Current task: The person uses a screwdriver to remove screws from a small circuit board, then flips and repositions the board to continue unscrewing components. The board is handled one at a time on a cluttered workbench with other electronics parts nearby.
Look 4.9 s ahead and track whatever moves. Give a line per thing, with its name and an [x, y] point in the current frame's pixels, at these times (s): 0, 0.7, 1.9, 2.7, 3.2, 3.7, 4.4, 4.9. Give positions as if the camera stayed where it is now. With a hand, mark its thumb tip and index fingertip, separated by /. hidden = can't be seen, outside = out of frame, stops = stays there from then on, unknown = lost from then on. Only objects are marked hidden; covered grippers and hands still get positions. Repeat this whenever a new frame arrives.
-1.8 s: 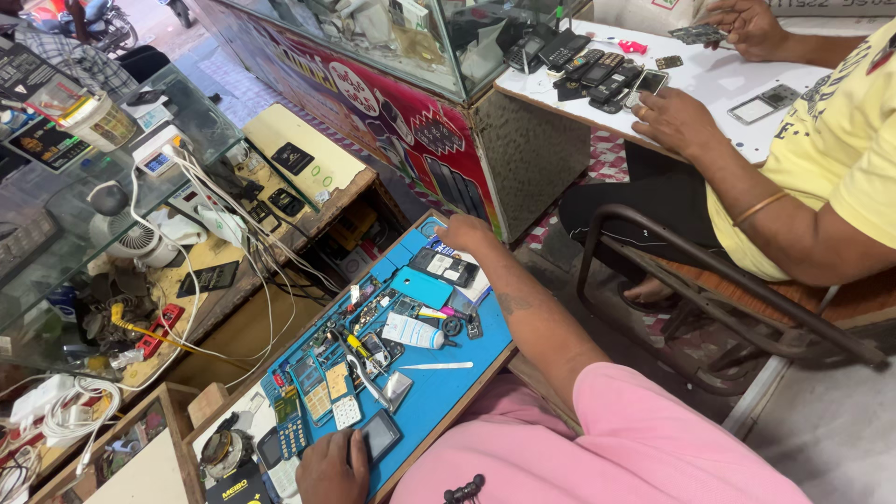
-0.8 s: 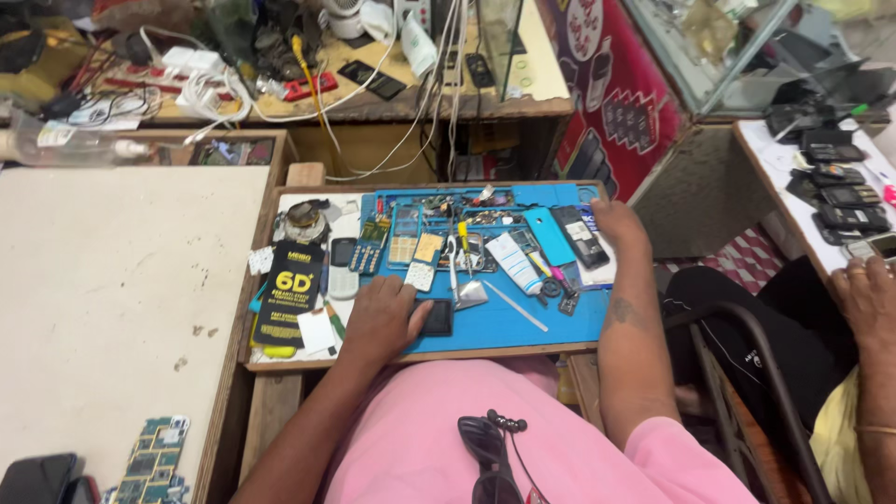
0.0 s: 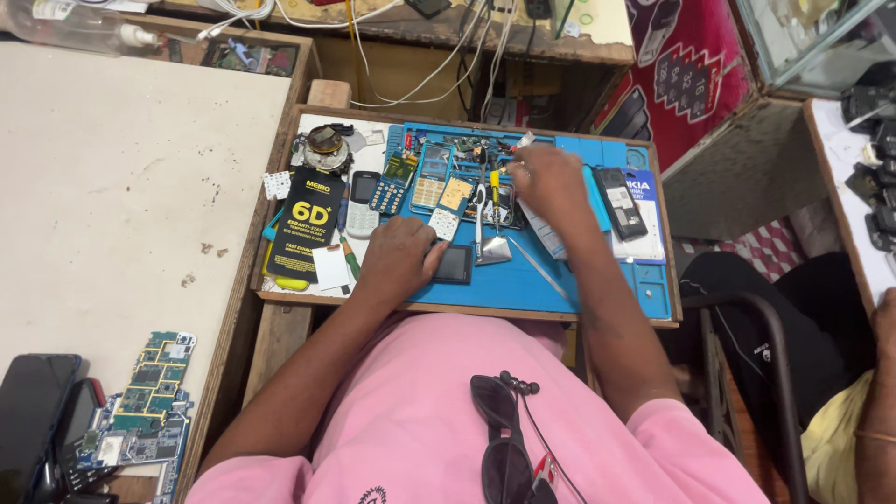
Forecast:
circuit board with tan pad and white keypad: [449, 209] [449, 209] [451, 178] [405, 167] [407, 167] [411, 169] stops
grey and white toothbrush: [479, 221] [484, 218] [541, 147] [455, 194] [465, 206] [466, 203] [472, 194] [463, 193]
left hand: [444, 247]/[429, 245] [439, 219]/[425, 208] [461, 173]/[458, 179] [383, 136]/[428, 144] [384, 138]/[430, 145] [388, 137]/[429, 144] [390, 136]/[435, 146] [392, 138]/[438, 149]
right hand: [512, 168]/[520, 157] [477, 199]/[493, 195] [548, 157]/[543, 153] [473, 202]/[465, 185] [469, 214]/[468, 198] [470, 213]/[470, 198] [473, 209]/[474, 192] [469, 206]/[468, 189]

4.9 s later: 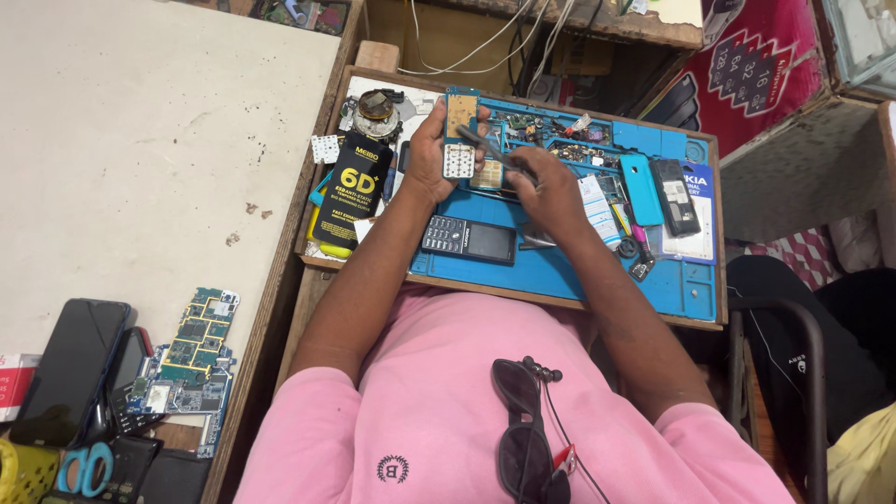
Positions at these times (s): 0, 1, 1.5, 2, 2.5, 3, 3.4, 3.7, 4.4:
circuit board with tan pad and white keypad: [461, 133] [470, 140] [472, 142] [474, 146] [477, 147] [465, 147] [474, 153] [470, 152] [453, 146]
grey and white toothbrush: [510, 164] [517, 143] [508, 154] [527, 132] [520, 136] [528, 143] [518, 146] [535, 140] [558, 137]
left hand: [437, 97]/[484, 114] [449, 97]/[495, 116] [442, 99]/[489, 110] [448, 97]/[503, 120] [487, 113]/[501, 126] [428, 91]/[483, 103] [435, 95]/[501, 113] [432, 95]/[488, 109] [459, 101]/[468, 94]
right hand: [509, 179]/[510, 160] [522, 156]/[519, 132] [515, 164]/[512, 138] [524, 152]/[528, 124] [522, 155]/[528, 127] [533, 158]/[530, 134] [522, 159]/[519, 138] [534, 154]/[530, 135] [558, 149]/[560, 132]

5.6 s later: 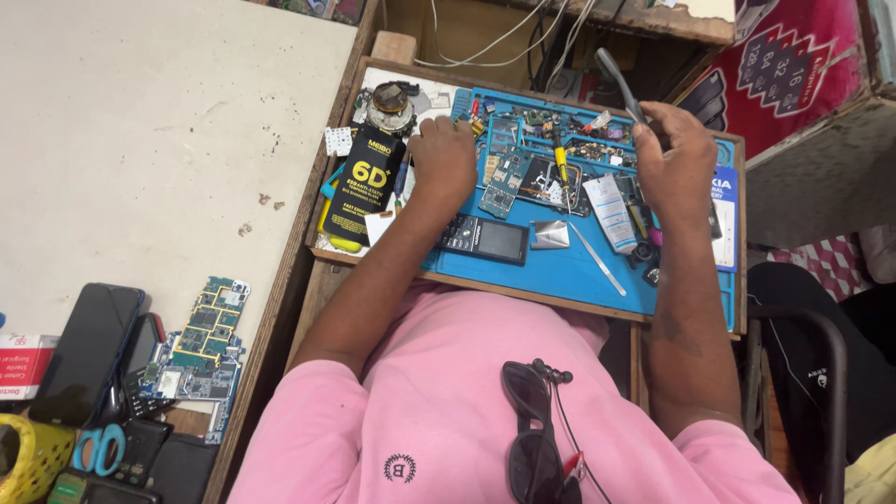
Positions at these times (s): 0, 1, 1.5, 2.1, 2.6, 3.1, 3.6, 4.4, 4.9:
blue-green circuit board with white sticker: hidden [499, 92] [498, 100] [498, 97] [511, 100] [526, 106] [538, 127] [495, 107] [470, 99]
grey and white toothbrush: [634, 109] [564, 132] [538, 154] [534, 160] [594, 128] [629, 100] [688, 92] [575, 139] [529, 159]
left hand: [460, 149]/[459, 133] [471, 83]/[508, 64] [473, 84]/[508, 86] [472, 87]/[513, 88] [484, 94]/[524, 93] [496, 94]/[540, 99] [513, 99]/[557, 106] [509, 121]/[509, 77] [435, 70]/[489, 75]
right hand: [639, 128]/[641, 107] [567, 158]/[564, 133] [547, 165]/[545, 143] [552, 167]/[548, 146] [580, 146]/[579, 123] [594, 132]/[596, 106] [622, 120]/[628, 95] [576, 150]/[576, 124] [554, 166]/[550, 145]

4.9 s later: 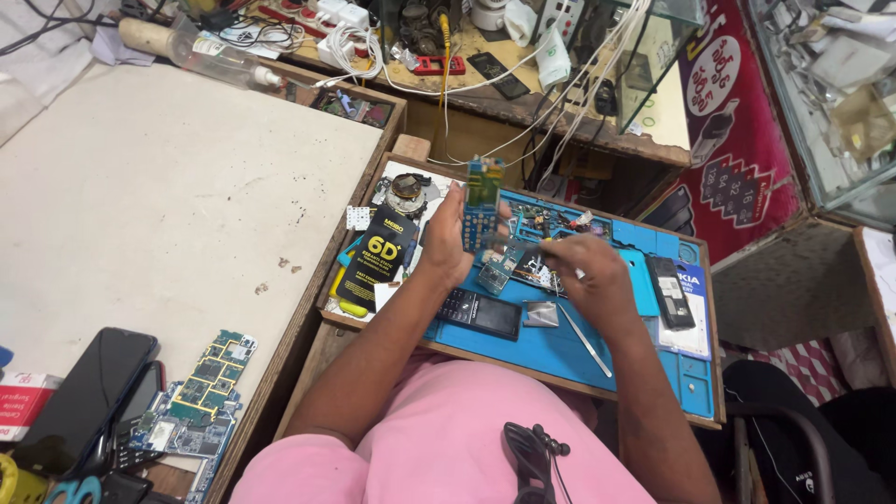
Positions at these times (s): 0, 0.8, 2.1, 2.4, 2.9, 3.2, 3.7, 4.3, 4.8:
blue-green circuit board with white sticker: [482, 204] [442, 181] [480, 230] [486, 235] [488, 241] stops
grey and white toothbrush: [540, 249] [668, 211] [585, 267] [568, 233] stops
yellow-handled screwdriver: [555, 254] [555, 254] [555, 254] [559, 254] [584, 232] [561, 272] [511, 306] stops
left hand: [456, 181]/[498, 188] [416, 162]/[456, 167] [472, 209]/[494, 224] [476, 214]/[493, 229] [475, 216]/[499, 229] [477, 218]/[510, 232] [470, 213]/[509, 220] [469, 212]/[513, 224] [477, 220]/[505, 222]
right hand: [549, 261]/[546, 245] [658, 227]/[678, 205] [593, 259]/[597, 256] [549, 267]/[569, 267] [574, 244]/[580, 255] [536, 265]/[543, 266] [496, 298]/[492, 283] stops

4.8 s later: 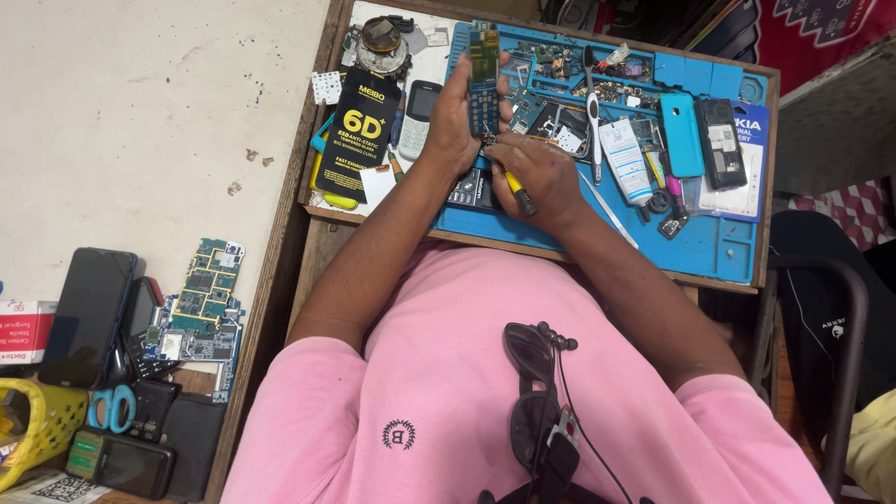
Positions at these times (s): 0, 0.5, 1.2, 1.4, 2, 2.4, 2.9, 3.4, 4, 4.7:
blue-green circuit board with white sticker: [484, 84] [508, 106] [520, 130] [519, 134] [519, 139] [520, 136] [519, 138] [520, 136] [517, 131] [515, 129]
yellow-handled screwdriver: [512, 181] [595, 106] [594, 88] [582, 93] [611, 77] [590, 97] [587, 99] [604, 100] [591, 107] [577, 105]
left hand: [460, 60]/[499, 59] [517, 98]/[514, 67] [520, 133]/[535, 83] [520, 134]/[539, 87] [522, 136]/[537, 96] [525, 134]/[539, 95] [524, 137]/[543, 96] [526, 135]/[545, 91] [523, 133]/[536, 83] [520, 130]/[534, 81]
right hand: [496, 166]/[491, 150] [576, 97]/[574, 99] [565, 94]/[579, 94] [559, 105]/[578, 73] [608, 77]/[641, 53] [596, 85]/[616, 51] [589, 92]/[608, 74] [597, 114]/[613, 94] [589, 120]/[611, 107] [567, 121]/[581, 90]

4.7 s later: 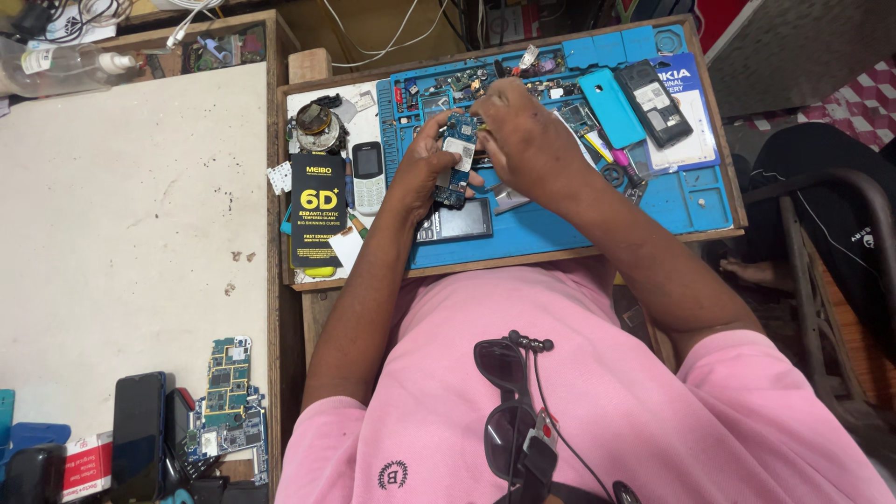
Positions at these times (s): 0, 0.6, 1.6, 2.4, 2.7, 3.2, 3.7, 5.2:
yellow-handled screwdriver: [484, 126] [489, 111] [482, 113] [481, 113] [482, 114] [481, 120] [481, 115] [464, 135]
right hand: [482, 142]/[481, 113] [490, 129]/[488, 103] [501, 126]/[494, 113] [490, 125]/[482, 115] [494, 125]/[489, 117] [488, 125]/[488, 115] [481, 124]/[485, 110] [473, 155]/[468, 125]

